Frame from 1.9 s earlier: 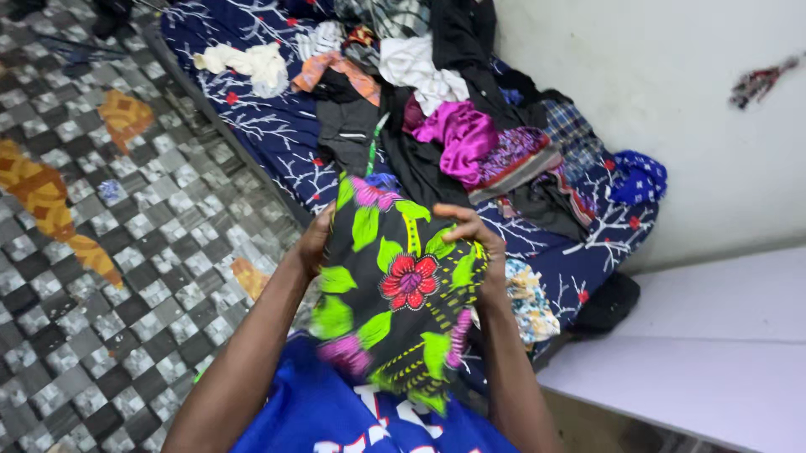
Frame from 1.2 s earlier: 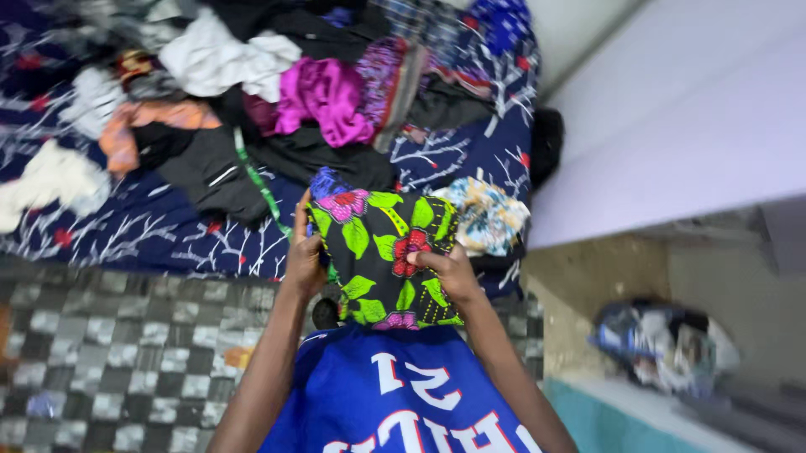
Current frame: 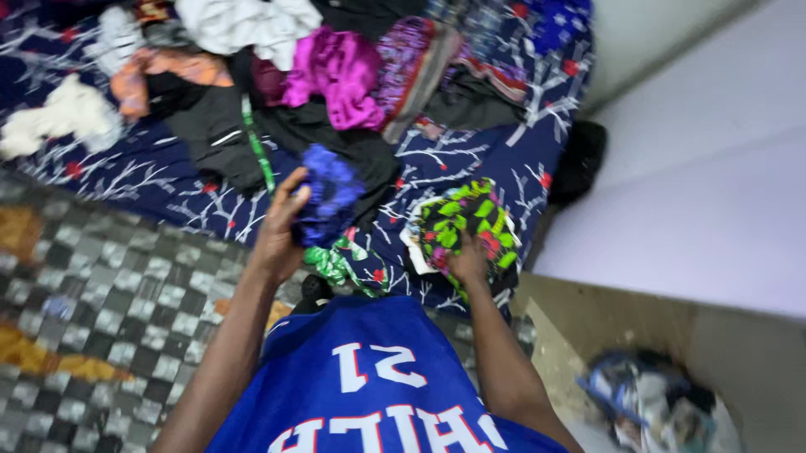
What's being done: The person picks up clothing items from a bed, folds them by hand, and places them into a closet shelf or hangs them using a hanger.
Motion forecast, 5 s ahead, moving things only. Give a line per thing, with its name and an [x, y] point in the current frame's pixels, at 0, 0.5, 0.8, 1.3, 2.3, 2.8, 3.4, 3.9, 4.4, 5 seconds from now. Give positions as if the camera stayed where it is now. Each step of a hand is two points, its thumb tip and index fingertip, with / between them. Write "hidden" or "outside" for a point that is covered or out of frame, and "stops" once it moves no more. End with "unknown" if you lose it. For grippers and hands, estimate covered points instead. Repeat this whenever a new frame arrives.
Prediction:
small blue patterned cloth: [327, 195] [417, 218] [486, 221] [486, 229] [466, 239] stops
black shirt with green-white patterned sleeves: [346, 148] [346, 148] [346, 148] [346, 148] [346, 148] [327, 161] [268, 135] [257, 280] [213, 348] outside
left hand: [306, 194]/[310, 171] [397, 224]/[394, 192] [395, 218]/[396, 192] [371, 216]/[369, 204] [241, 133]/[249, 137] [293, 125]/[294, 132] [282, 174]/[293, 165] [236, 280]/[260, 258] [149, 393]/[204, 359] outside/[76, 430]
right hand: [445, 249]/[464, 227] [435, 218]/[432, 204] [503, 233]/[501, 219] [491, 246]/[507, 244] [336, 135]/[340, 135] [322, 145]/[328, 149] [315, 127]/[320, 131] [271, 255]/[284, 203] [323, 305]/[320, 287] [328, 408]/[259, 366]

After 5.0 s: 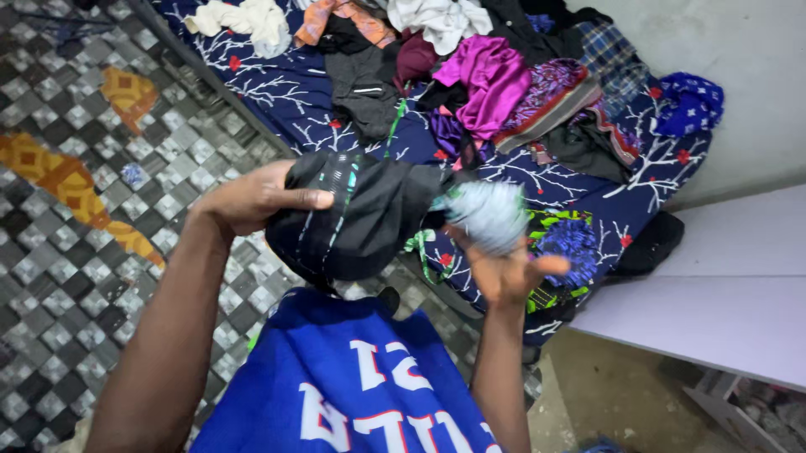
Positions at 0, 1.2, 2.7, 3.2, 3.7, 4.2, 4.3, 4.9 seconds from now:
black shirt with green-white patterned sleeves: [371, 214] [354, 205] [296, 216] [339, 165] [312, 192] [302, 163] [290, 172] [330, 249]
left hand: [329, 200]/[350, 186] [261, 162]/[266, 132] [169, 116]/[191, 122] [335, 163]/[351, 137] [272, 122]/[302, 143] [259, 68]/[269, 87] [251, 54]/[265, 71] [314, 202]/[329, 205]
right hand: [548, 258]/[495, 210] [456, 195]/[437, 181] [405, 292]/[419, 282] [361, 180]/[348, 167] [339, 216]/[382, 170] [310, 233]/[337, 196] [312, 230]/[332, 207] [374, 262]/[381, 246]

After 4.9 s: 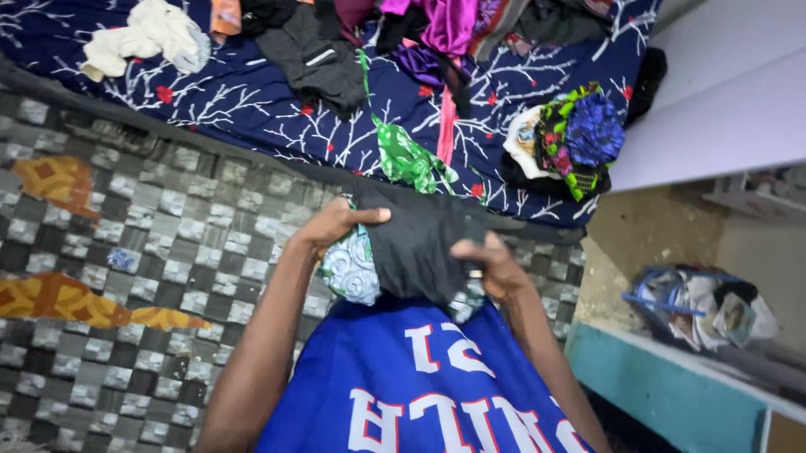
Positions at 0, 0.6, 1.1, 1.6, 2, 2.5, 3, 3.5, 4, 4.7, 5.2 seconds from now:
black shirt with green-white patterned sleeves: [409, 249] [449, 222] [507, 170] [634, 121] [579, 118] [591, 115] stops
magenta satin garment: [441, 21] [441, 21] [441, 21] [441, 21] [441, 21] [441, 21] outside outside outside outside [566, 22]
left hand: [383, 220]/[389, 212] [421, 224]/[427, 211] [503, 132]/[511, 146] [579, 102]/[553, 111] [477, 107]/[470, 117] [429, 31]/[426, 42] outside outside outside [409, 95]/[377, 62] outside
right hand: [467, 242]/[454, 220] [479, 184]/[481, 160] [547, 178]/[546, 168] [650, 129]/[685, 117] [576, 135]/[591, 125] [553, 58]/[555, 51] outside/[487, 6] [483, 43]/[502, 36] [485, 84]/[483, 72] [511, 89]/[507, 78] [681, 44]/[655, 14]

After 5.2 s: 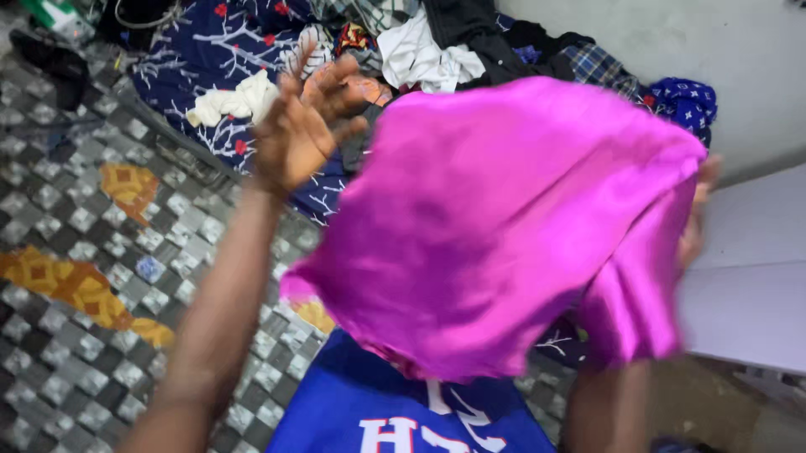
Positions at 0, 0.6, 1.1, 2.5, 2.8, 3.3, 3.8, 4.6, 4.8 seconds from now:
magenta satin garment: [504, 226] [459, 193] [465, 215] [515, 243] [477, 234] [530, 285] [539, 277] [555, 294] [589, 292]
left hand: [290, 99]/[333, 73] [366, 191]/[386, 187] [364, 172]/[367, 175] [477, 249]/[489, 243] [476, 220]/[492, 226] [523, 253]/[520, 258] [508, 294]/[511, 249] [564, 291]/[574, 289] [615, 276]/[610, 268]
right hand: [657, 253]/[640, 219] [567, 270]/[575, 230] [572, 267]/[574, 250] [477, 279]/[503, 249] [508, 303]/[510, 271] [578, 309]/[576, 287] [567, 290]/[569, 268] [552, 315]/[585, 282] [600, 303]/[615, 289]

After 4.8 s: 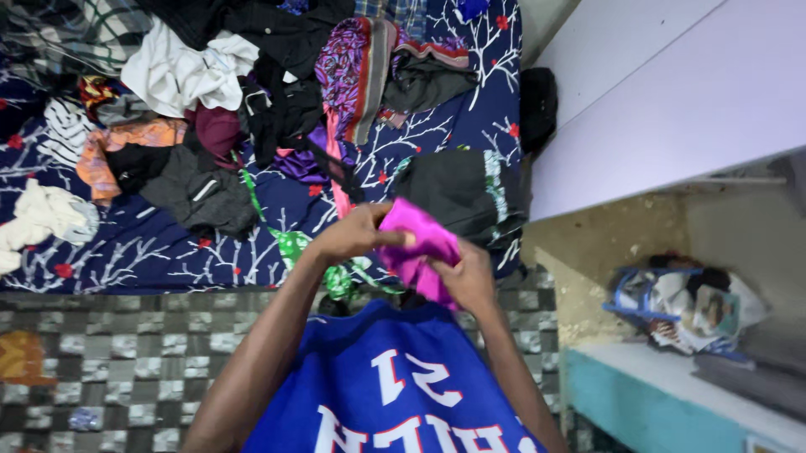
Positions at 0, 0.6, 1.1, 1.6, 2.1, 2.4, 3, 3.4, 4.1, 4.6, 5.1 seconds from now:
magenta satin garment: [419, 252] [463, 171] [452, 176] stops
orange plaid boxer shorts: [126, 143] [126, 143] [126, 143] [126, 143] [126, 143] [109, 157] [164, 170] [185, 211] [213, 257] [154, 313] [114, 285]
black garment with white print: [137, 166] [137, 166] [137, 166] [137, 166] [137, 166] [139, 168] [247, 178] [266, 200] [335, 205] [304, 189] [304, 189]
left hand: [407, 243]/[411, 227] [336, 214]/[333, 207] [204, 270]/[219, 257] [63, 234]/[92, 225] [96, 180]/[70, 203] [142, 176]/[117, 181] [229, 214]/[230, 199] [173, 191]/[203, 185] [160, 258]/[182, 231] [66, 297]/[155, 247] [82, 296]/[87, 284]
right hand: [427, 262]/[436, 237] [464, 220]/[469, 188] [384, 177]/[381, 171] [224, 143]/[229, 145] [116, 106]/[126, 115] [154, 137]/[161, 146] [219, 158]/[219, 173] [227, 193]/[224, 191] [285, 273]/[282, 252] [256, 291]/[234, 236] [197, 287]/[195, 278]

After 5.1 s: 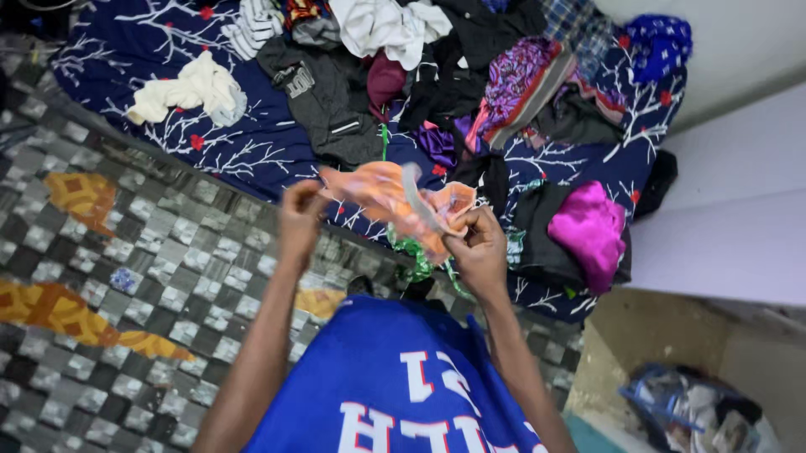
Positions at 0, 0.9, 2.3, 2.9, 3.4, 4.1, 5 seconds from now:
orange plaid boxer shorts: [403, 204] [441, 256] [532, 298] [526, 243] [469, 283] [481, 256] [593, 249]
left hand: [332, 194]/[327, 185] [404, 258]/[407, 243] [461, 281]/[444, 269] [522, 260]/[513, 229] [474, 238]/[477, 192] [435, 254]/[449, 234] [570, 262]/[565, 240]
right hand: [445, 236]/[452, 229] [480, 271]/[492, 255] [617, 333]/[626, 320] [512, 303]/[522, 273] [526, 276]/[516, 248] [514, 295]/[518, 280] [615, 291]/[621, 287]

